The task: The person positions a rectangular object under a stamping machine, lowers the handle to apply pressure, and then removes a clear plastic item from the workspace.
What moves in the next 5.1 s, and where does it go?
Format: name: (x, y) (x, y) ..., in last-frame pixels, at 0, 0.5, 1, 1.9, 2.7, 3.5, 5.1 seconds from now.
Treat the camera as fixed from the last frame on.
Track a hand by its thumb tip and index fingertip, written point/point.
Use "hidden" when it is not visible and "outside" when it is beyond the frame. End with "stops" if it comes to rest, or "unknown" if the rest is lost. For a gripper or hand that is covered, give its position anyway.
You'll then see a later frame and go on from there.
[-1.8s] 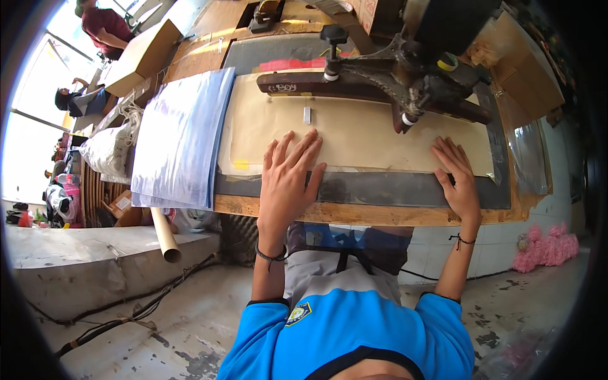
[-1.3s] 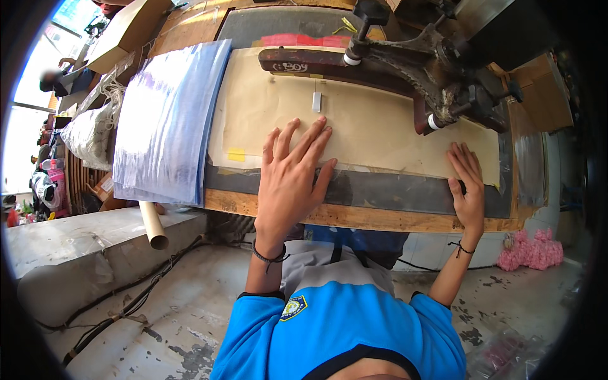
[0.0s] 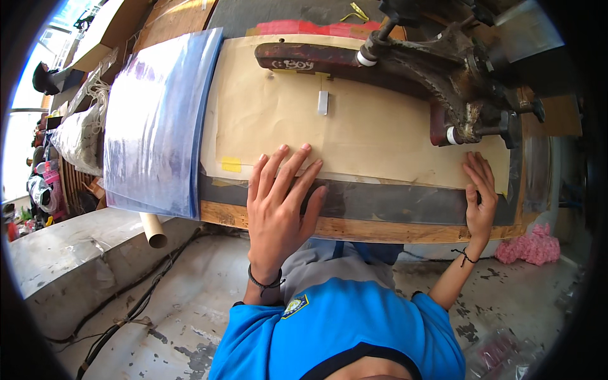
clear plastic sheet: (380, 185) (379, 184) (390, 180) (388, 150) (386, 140) (395, 158) (395, 182)
left hand: (317, 190)/(319, 161) (322, 181)/(325, 152) (314, 171)/(319, 144) (345, 127)/(337, 81) (349, 109)/(339, 60) (321, 124)/(313, 84) (307, 176)/(309, 163)
right hand: (464, 183)/(464, 163) (461, 181)/(463, 161) (455, 173)/(459, 152) (453, 135)/(454, 114) (444, 113)/(448, 87) (470, 158)/(463, 138) (468, 192)/(466, 180)

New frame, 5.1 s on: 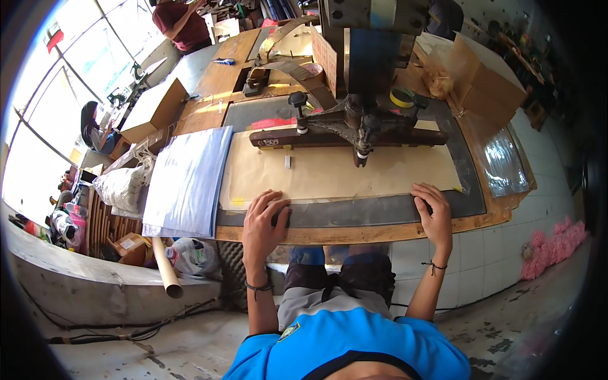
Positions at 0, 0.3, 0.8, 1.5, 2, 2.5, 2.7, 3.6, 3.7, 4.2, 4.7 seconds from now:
left hand: (284, 208)/(285, 200) (282, 208)/(284, 201) (281, 209)/(283, 201) (291, 216)/(291, 195) (291, 217)/(291, 195) (292, 216)/(291, 194) (293, 216)/(292, 193) (309, 205)/(306, 188) (317, 191)/(312, 173) (327, 182)/(326, 166) (316, 197)/(326, 186)
right hand: (415, 197)/(413, 191) (415, 198)/(413, 193) (414, 198)/(413, 193) (415, 197)/(413, 193) (414, 197)/(413, 192) (415, 196)/(413, 192) (414, 195)/(413, 190) (399, 198)/(398, 184) (402, 177)/(403, 159) (397, 180)/(396, 164) (409, 182)/(409, 178)

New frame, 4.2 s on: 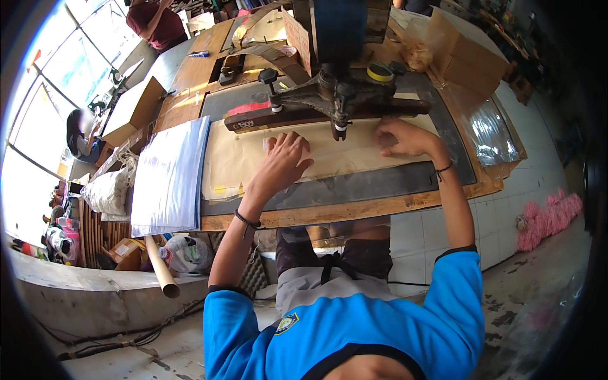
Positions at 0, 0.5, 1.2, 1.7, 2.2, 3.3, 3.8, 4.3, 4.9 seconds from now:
clear plastic sheet: (337, 176) (341, 181) (336, 187) (337, 188) (332, 179) (332, 179) (332, 188) (329, 189) (327, 193)
left hand: (309, 162)/(307, 147) (299, 179)/(308, 166) (288, 188)/(289, 162) (300, 199)/(291, 172) (296, 176)/(284, 153) unknown
right hand: (382, 155)/(380, 140) (395, 156)/(394, 152) (380, 179)/(380, 149) (384, 186)/(386, 162) (372, 163)/(375, 142) (387, 169)/(388, 158) (391, 172)/(391, 165) (391, 174)/(390, 163) (389, 175)/(390, 159)

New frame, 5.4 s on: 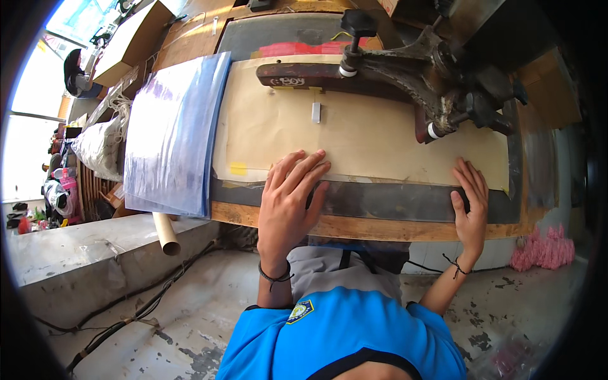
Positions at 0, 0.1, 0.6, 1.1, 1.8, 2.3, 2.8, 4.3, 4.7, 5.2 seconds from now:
clear plastic sheet: (382, 193) (380, 193) (384, 193) (386, 184) (388, 184) (389, 188) (390, 183) stops
left hand: (321, 184)/(326, 166) (321, 184)/(325, 165) (317, 183)/(323, 165) (314, 177)/(321, 160) (314, 178)/(320, 160) (327, 186)/(330, 155) (329, 177)/(332, 145) (332, 184)/(331, 146) (331, 183)/(330, 148) (332, 176)/(330, 144)

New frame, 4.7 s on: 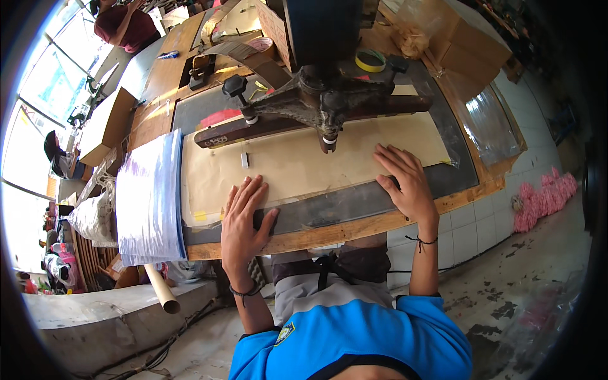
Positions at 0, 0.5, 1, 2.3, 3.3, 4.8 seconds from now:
clear plastic sheet: (323, 198) (322, 194) (324, 190) (323, 178) (334, 203) (332, 206)
left hand: (273, 211)/(265, 184) (273, 205)/(264, 180) (274, 197)/(263, 175) (279, 145)/(268, 123) (264, 220)/(260, 208) (263, 222)/(263, 209)
right hand: (376, 179)/(377, 154) (377, 172)/(378, 151) (377, 164)/(375, 149) (360, 135)/(362, 108) (409, 163)/(405, 161) (409, 170)/(407, 170)

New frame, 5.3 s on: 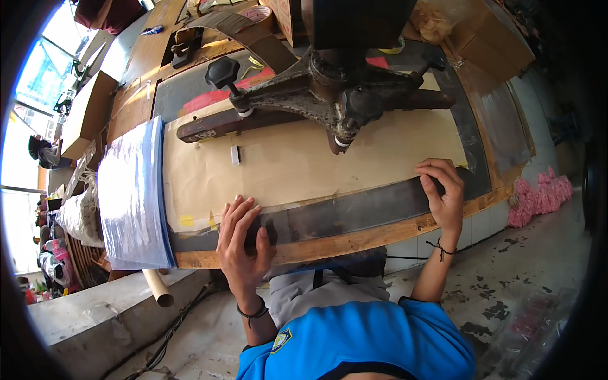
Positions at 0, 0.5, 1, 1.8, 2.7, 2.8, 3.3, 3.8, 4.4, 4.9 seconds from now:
left hand: (258, 227)/(258, 207) (263, 229)/(267, 219) (260, 232)/(261, 219) (257, 234)/(260, 231) (263, 224)/(253, 199) stops
right hand: (420, 174)/(419, 169) (420, 173)/(418, 168) (420, 182)/(418, 178) (411, 190)/(413, 184) (408, 190)/(409, 174) (409, 190)/(409, 174) (410, 188)/(410, 174) stops

